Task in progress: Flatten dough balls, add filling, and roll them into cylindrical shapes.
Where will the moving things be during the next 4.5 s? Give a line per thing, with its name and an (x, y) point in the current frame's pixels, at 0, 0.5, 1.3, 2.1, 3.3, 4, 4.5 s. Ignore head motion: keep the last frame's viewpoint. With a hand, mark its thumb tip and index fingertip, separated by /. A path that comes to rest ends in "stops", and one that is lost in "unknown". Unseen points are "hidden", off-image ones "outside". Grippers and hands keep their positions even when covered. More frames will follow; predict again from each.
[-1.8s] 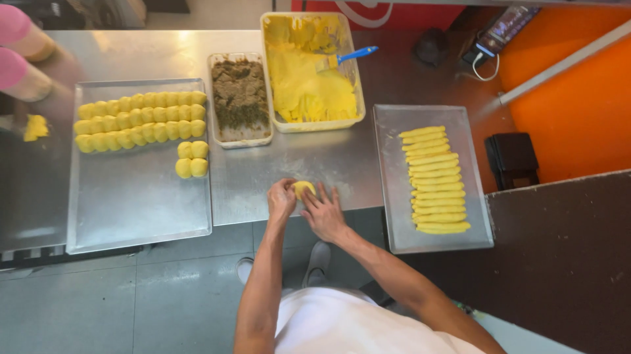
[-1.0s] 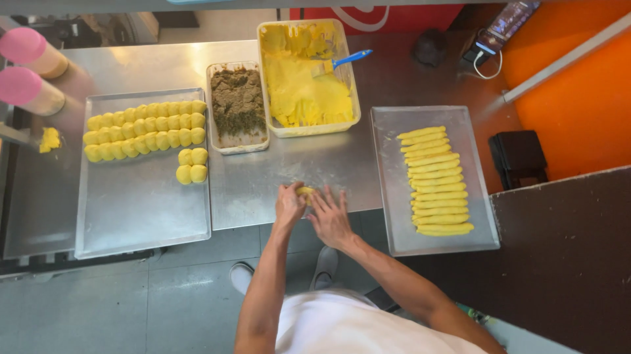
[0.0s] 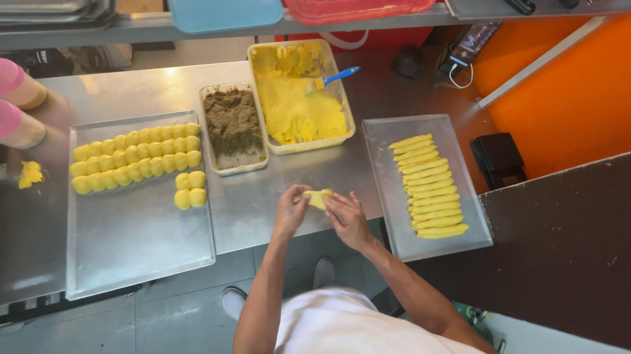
yellow dough piece: (317, 199) (308, 205) (311, 205) (301, 208) stops
left hand: (310, 195)/(312, 188) (304, 200)/(305, 195) (300, 207)/(298, 200) (259, 223)/(254, 211) (303, 211)/(301, 207) (277, 178)/(265, 181) (271, 179)/(257, 172)
right hand: (327, 213)/(323, 201) (326, 144)/(321, 141) (313, 228)/(320, 208) (261, 247)/(255, 230) (302, 218)/(303, 200) (282, 205)/(285, 180) (247, 151)/(230, 138)

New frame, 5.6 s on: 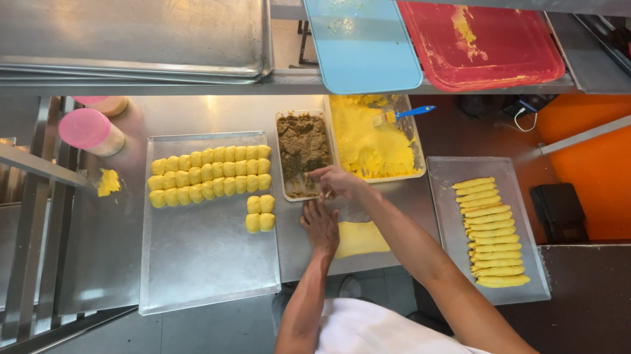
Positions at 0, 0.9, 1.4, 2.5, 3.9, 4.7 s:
portion of brown filling: hidden (340, 222) (349, 221) (355, 229) (356, 232) (361, 229)
left hand: (337, 211)/(321, 198) (290, 294)/(284, 286) outside/(300, 344) (245, 256)/(248, 250) (236, 250)/(238, 243) (230, 259)/(233, 254)
right hand: (324, 186)/(310, 175) (353, 245)/(346, 229) (401, 246)/(379, 237) (370, 241)/(376, 227) (344, 242)/(363, 230) (352, 243)/(337, 226)

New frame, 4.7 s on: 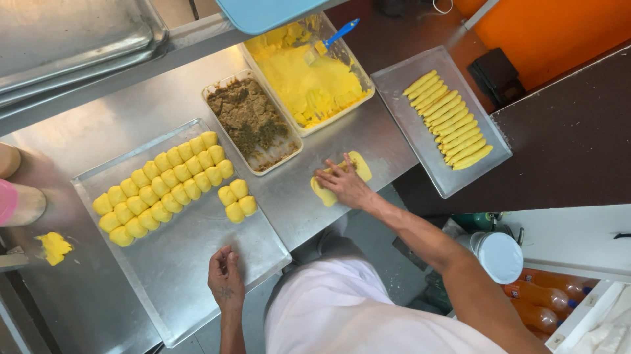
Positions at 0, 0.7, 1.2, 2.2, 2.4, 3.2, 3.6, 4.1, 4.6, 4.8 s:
left hand: (231, 255)/(231, 249) (273, 229)/(272, 222) (255, 242)/(254, 235) (247, 246)/(247, 238) (233, 267)/(233, 259) (269, 230)/(269, 224) (322, 213)/(319, 208) (337, 233)/(330, 231) (316, 214)/(313, 209) (313, 219)/(310, 215)
right hand: (335, 187)/(316, 178) (337, 194)/(345, 170) (318, 201)/(331, 177) (297, 159)/(289, 160) (290, 154)/(284, 158) (353, 185)/(359, 158) (364, 194)/(356, 173) (373, 190)/(361, 170) (375, 185)/(367, 168) (370, 200)/(359, 183)

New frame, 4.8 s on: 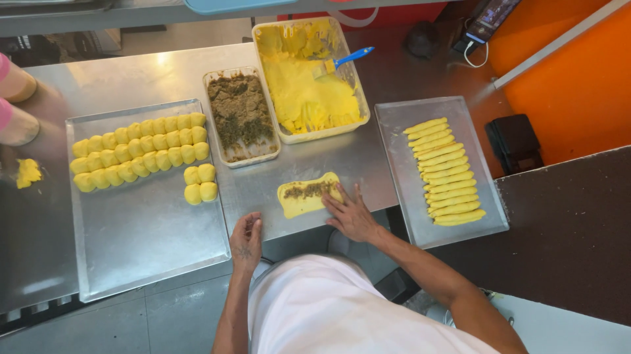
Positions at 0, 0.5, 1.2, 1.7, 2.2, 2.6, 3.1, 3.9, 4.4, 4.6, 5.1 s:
yellow dough piece: (309, 195) (309, 194) (308, 196) (311, 194) (311, 194) (315, 193) (309, 198) (316, 194) (324, 192) (326, 193) (323, 201)
portion of brown filling: (309, 191) (309, 191) (309, 191) (309, 191) (309, 191) (309, 191) (297, 192) (319, 189) (326, 188) (331, 186) hidden
left hand: (258, 220)/(258, 216) (281, 225)/(280, 220) (264, 218)/(265, 213) (267, 198)/(268, 192) (262, 212)/(264, 206) (294, 196)/(282, 181) (305, 214)/(288, 197) (324, 216)/(301, 199) (337, 230)/(315, 210) (323, 216)/(301, 200) (326, 223)/(307, 206)
right hand: (327, 222)/(322, 201) (340, 210)/(331, 192) (333, 186)/(325, 187) (321, 216)/(324, 201) (292, 220)/(301, 201) (316, 228)/(320, 203) (286, 176)/(285, 149) (381, 178)/(377, 171) (365, 182)/(361, 178) (351, 185)/(347, 181) (337, 201)/(321, 192)

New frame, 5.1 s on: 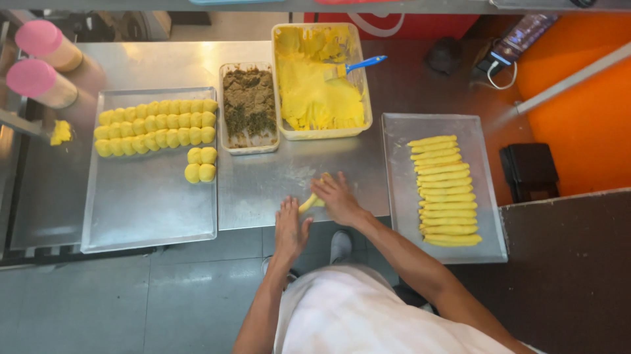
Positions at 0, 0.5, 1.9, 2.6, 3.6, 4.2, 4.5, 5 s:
yellow dough piece: (314, 199) (317, 201) (435, 155) stops
yellow dough piece: (192, 173) (192, 173) (192, 173) (192, 173) (254, 241) (322, 197) (316, 196) (321, 197)
left hand: (312, 220)/(296, 200) (316, 222)/(303, 202) (424, 167)/(424, 159) (183, 187)/(176, 184) (254, 242)/(251, 232) (323, 195)/(321, 188) (313, 191)/(314, 188) (309, 189)/(310, 185)
right hand: (326, 200)/(311, 188) (331, 203)/(313, 192) (458, 161)/(457, 153) (345, 133)/(347, 133) (347, 133)/(347, 127) (367, 152)/(347, 161) (304, 219)/(314, 198) (323, 221)/(322, 202)

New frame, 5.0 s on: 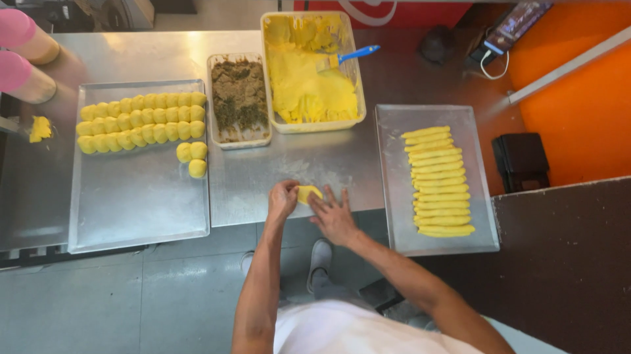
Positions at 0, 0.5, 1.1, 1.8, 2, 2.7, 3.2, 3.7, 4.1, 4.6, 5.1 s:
yellow dough piece: (309, 195) (315, 197) (304, 198) (294, 201) (294, 202) (299, 201) (297, 197) (285, 191) (273, 189) stops
left hand: (297, 187)/(297, 183) (302, 191)/(302, 184) (292, 199)/(292, 190) (273, 207)/(262, 198) (271, 204)/(267, 200) (299, 199)/(298, 184) (294, 202)/(287, 196) (268, 164)/(256, 164) (258, 162)/(253, 154) (253, 158)/(247, 150) (225, 153)/(229, 148)
right hand: (310, 219)/(309, 200) (312, 222)/(311, 202) (282, 221)/(296, 199) (310, 226)/(320, 206) (284, 220)/(299, 200) (310, 232)/(314, 210) (290, 205)/(300, 194) (271, 180)/(284, 158) (227, 133)/(216, 122) (224, 142)/(221, 150) (267, 164)/(254, 153)

